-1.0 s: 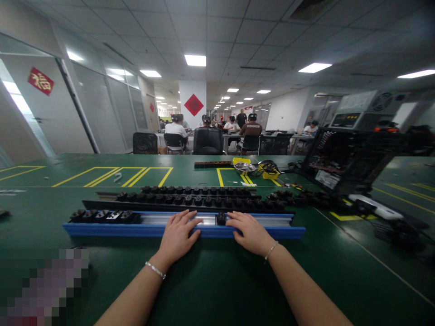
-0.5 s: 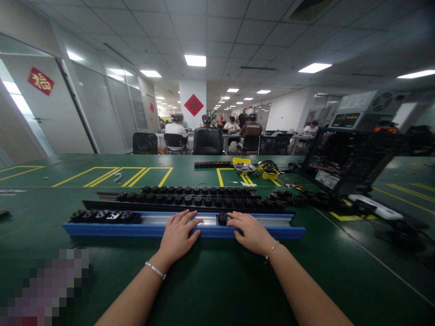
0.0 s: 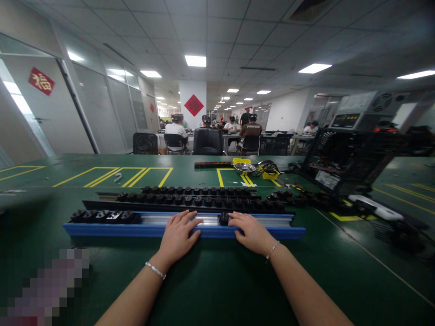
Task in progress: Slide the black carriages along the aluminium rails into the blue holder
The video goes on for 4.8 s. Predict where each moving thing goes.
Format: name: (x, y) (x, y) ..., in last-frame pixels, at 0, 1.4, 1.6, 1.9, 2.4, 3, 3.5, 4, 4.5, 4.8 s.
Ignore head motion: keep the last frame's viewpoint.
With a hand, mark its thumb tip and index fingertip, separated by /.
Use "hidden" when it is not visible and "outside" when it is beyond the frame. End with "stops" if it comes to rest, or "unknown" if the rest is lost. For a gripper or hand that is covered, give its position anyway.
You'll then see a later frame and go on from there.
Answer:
right hand: (238, 232)/(227, 227) (239, 230)/(232, 229) (239, 231)/(232, 229) (239, 230)/(234, 230) (239, 230)/(235, 230) (237, 230)/(234, 227) (228, 221)/(227, 213) (230, 221)/(228, 213) stops

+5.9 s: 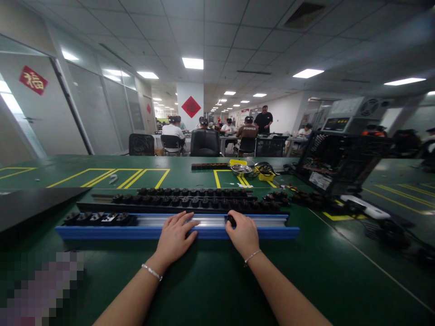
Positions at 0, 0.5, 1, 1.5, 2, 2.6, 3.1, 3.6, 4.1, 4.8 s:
black carriage block: (231, 220) (233, 220) (234, 219) (235, 220) (236, 220) (238, 220) (239, 220) (242, 220) stops
right hand: (230, 222)/(227, 214) (232, 222)/(229, 212) (231, 220)/(231, 214) (232, 220)/(232, 215) (233, 220)/(233, 215) (236, 221)/(235, 216) (237, 221)/(237, 216) (240, 221)/(240, 216) (241, 221)/(241, 217) (243, 221)/(244, 217)

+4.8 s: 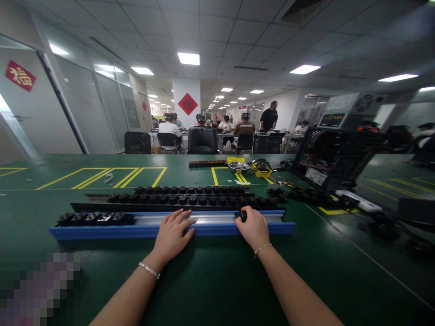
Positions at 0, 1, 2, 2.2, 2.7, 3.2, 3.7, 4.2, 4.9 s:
black carriage block: (243, 216) (247, 216) (252, 216) (253, 215) (257, 215) (261, 215) (262, 215) (267, 215) (271, 215)
right hand: (241, 218)/(241, 213) (246, 218)/(245, 213) (250, 218)/(250, 212) (251, 218)/(251, 212) (255, 218)/(254, 212) (259, 217)/(259, 212) (260, 217)/(260, 212) (263, 216)/(264, 212) (268, 216)/(269, 211)

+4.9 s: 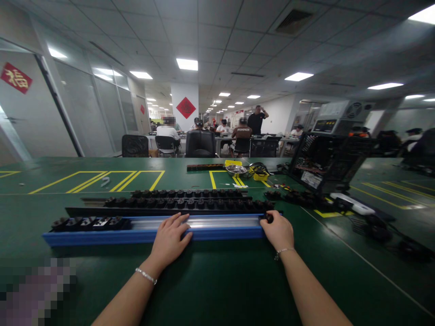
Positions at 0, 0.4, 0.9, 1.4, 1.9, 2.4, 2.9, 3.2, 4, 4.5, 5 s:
black carriage block: (268, 218) (269, 218) (271, 218) (273, 218) (275, 218) (277, 218) (279, 218) (279, 218) (282, 218) (285, 218) (288, 218)
right hand: (266, 219)/(267, 214) (266, 219)/(267, 214) (268, 219)/(269, 214) (269, 219)/(271, 214) (271, 219)/(273, 214) (273, 219)/(274, 214) (274, 219)/(276, 214) (274, 219)/(276, 214) (278, 219)/(279, 213) (280, 218)/(282, 214) (283, 218)/(286, 213)

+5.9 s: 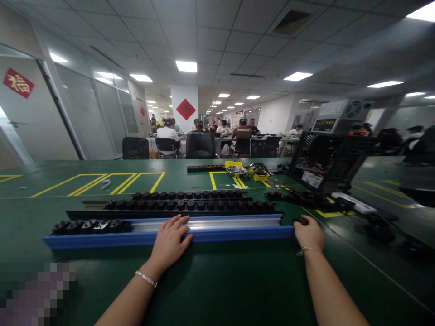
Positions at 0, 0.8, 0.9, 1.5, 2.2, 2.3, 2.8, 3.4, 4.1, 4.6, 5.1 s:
black carriage block: (302, 222) (313, 231) (314, 233) (314, 233) hidden hidden hidden hidden hidden hidden hidden
black carriage block with metal plate: (124, 226) (124, 226) (124, 226) (126, 224) (130, 224) (131, 223) (136, 223) (141, 223) (150, 223) (153, 223) (158, 223)
left hand: (190, 235)/(191, 233) (172, 222)/(172, 213) (158, 219)/(155, 209) (131, 221)/(119, 218) (132, 222)/(126, 218) (133, 222)/(127, 218) (141, 222)/(133, 218) (146, 222)/(137, 218) (154, 223)/(146, 217) (157, 223)/(149, 217) (161, 223)/(155, 218)
right hand: (297, 222)/(301, 218) (296, 215)/(297, 212) (274, 213)/(272, 213) (241, 224)/(247, 232) stops

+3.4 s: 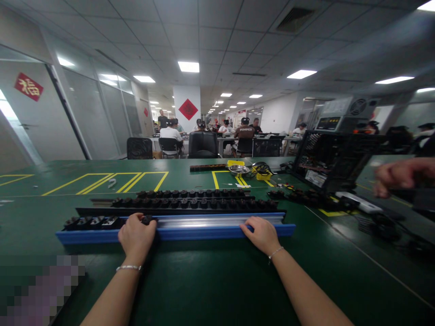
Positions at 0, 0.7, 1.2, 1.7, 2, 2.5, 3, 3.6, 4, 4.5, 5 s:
black carriage block with metal plate: (147, 220) (155, 220) (158, 220) (162, 220) (163, 220) (165, 220) (168, 220) (171, 221) (173, 220) stops
left hand: (151, 220)/(143, 216) (159, 220)/(151, 214) (161, 220)/(154, 215) (165, 220)/(159, 216) (166, 220)/(160, 216) (168, 220)/(161, 215) (172, 220)/(163, 214) (175, 220)/(167, 215) (175, 221)/(169, 216) stops

